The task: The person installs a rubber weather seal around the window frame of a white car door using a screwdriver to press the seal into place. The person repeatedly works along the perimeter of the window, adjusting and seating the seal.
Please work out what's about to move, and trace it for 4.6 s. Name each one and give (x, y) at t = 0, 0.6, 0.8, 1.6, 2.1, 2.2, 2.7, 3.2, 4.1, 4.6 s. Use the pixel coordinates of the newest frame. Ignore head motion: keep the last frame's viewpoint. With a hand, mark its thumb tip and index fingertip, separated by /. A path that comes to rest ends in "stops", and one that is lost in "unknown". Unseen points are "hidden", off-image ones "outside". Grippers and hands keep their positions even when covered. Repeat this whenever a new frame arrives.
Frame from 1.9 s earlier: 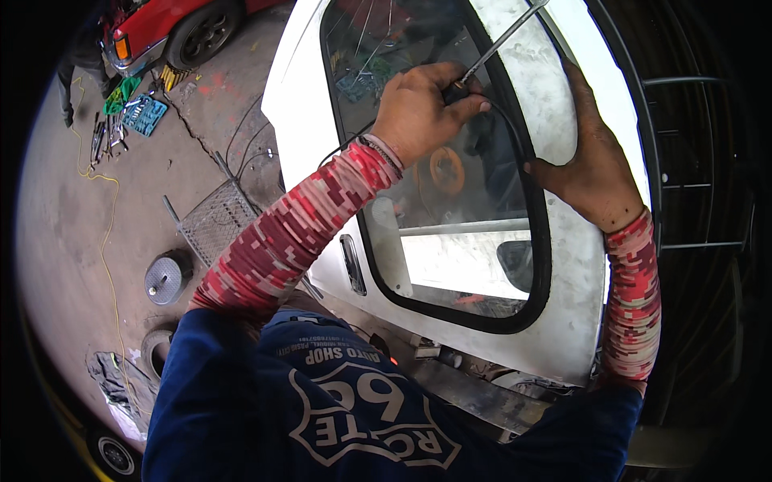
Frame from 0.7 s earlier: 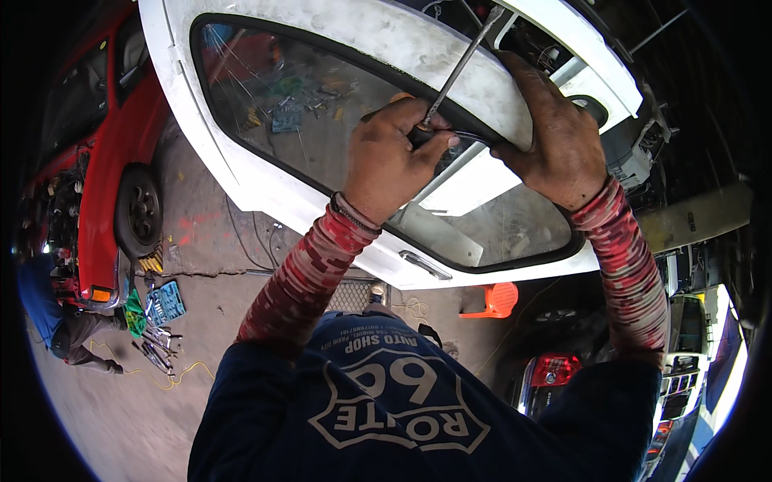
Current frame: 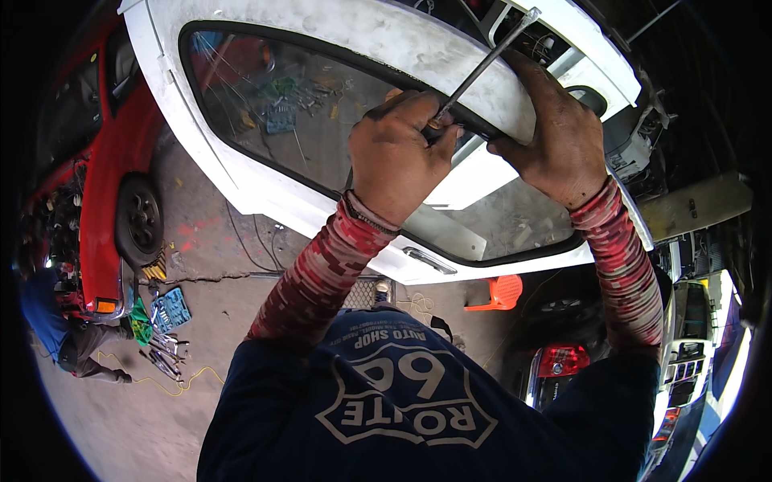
long screwdriver with black handle: (439, 117) (439, 108) (434, 92) (403, 89) (396, 87) (390, 90) (375, 94) (395, 85) (385, 80) (358, 93)
thin black rubber seal strip: (468, 130) (475, 126) (476, 126) (463, 107) (459, 110) (456, 112) (429, 103) (438, 101) (436, 108) (411, 76)
white car door with window: (344, 151) (341, 147) (338, 149) (329, 142) (325, 141) (325, 139) (324, 140) (324, 140) (338, 151) (413, 167)
left hand: (451, 130)/(439, 122) (459, 127)/(445, 116) (457, 117)/(441, 108) (445, 110)/(422, 103) (444, 106)/(401, 93) (440, 108)/(392, 94) (423, 106)/(407, 104) (422, 102)/(400, 98) (421, 95)/(377, 58) (415, 86)/(387, 94)
right hand: (502, 135)/(509, 54) (505, 134)/(517, 50) (502, 133)/(517, 50) (494, 129)/(525, 42) (493, 128)/(513, 51) (479, 116)/(493, 38) (469, 117)/(482, 33) (474, 113)/(492, 35) (466, 100)/(494, 44) (535, 106)/(452, 63)

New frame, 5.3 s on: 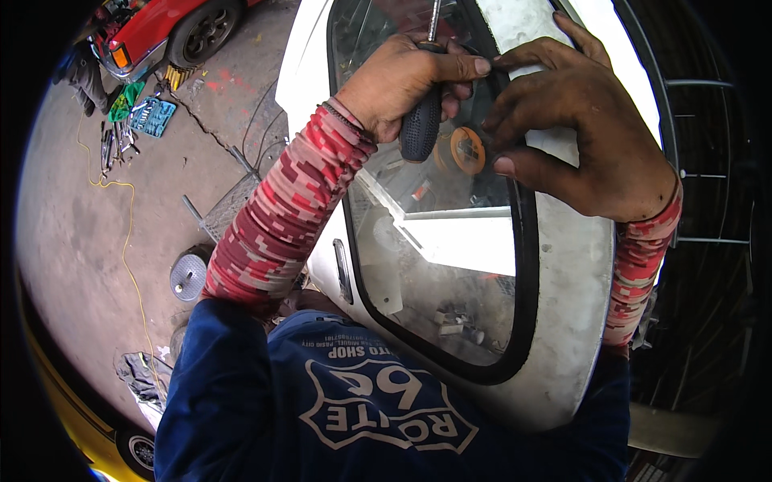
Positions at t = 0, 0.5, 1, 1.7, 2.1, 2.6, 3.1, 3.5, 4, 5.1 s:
long screwdriver with black handle: (431, 46) (432, 97) (339, 5) (259, 202) (332, 375) (334, 400) (357, 399) (355, 398) (402, 387) (440, 355)
thin black rubber seal strip: (489, 66) (486, 76) (349, 48) (262, 165) (264, 204) stops
white car door with window: (422, 181) (420, 207) (362, 211) (382, 191) (392, 182) (393, 185) (398, 182) (401, 165) (387, 172) (389, 174)
left hand: (486, 65)/(477, 75) (492, 51)/(480, 63) (399, 1)/(398, 11) (263, 210)/(271, 202) (337, 407)/(328, 350) (325, 425)/(341, 367) (337, 425)/(363, 358) (337, 425)/(365, 350) (389, 433)/(408, 343) (433, 411)/(454, 307)
right hand: (502, 178)/(515, 146) (680, 56)/(583, 70) outside/(399, 18) (386, 126)/(427, 65) (441, 95)/outside (432, 99)/outside (467, 91)/outside (473, 46)/outside (480, 86)/outside (485, 56)/outside

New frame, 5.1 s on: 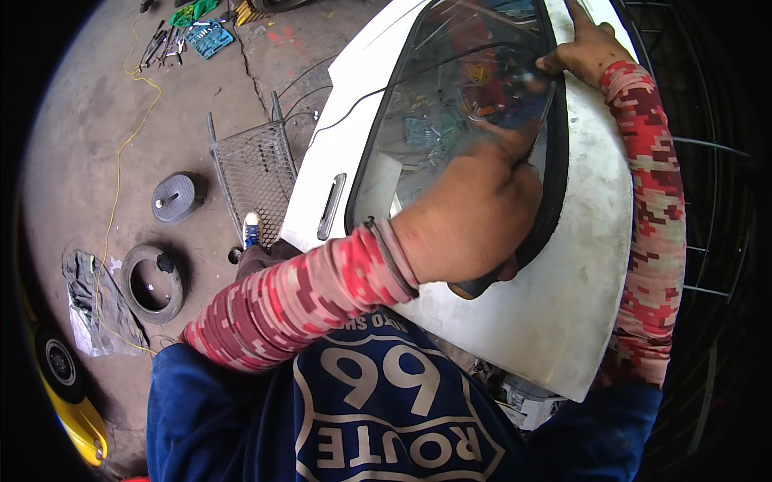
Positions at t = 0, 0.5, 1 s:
long screwdriver with black handle: (531, 151) (551, 128) (504, 151)
white car door with window: (446, 133) (458, 120) (459, 120)
left hand: (526, 185)/(533, 141) (547, 158)/(546, 134) (500, 168)/(517, 127)
right hand: (551, 66)/(576, 9) (552, 63)/(565, 18) (550, 71)/(564, 23)

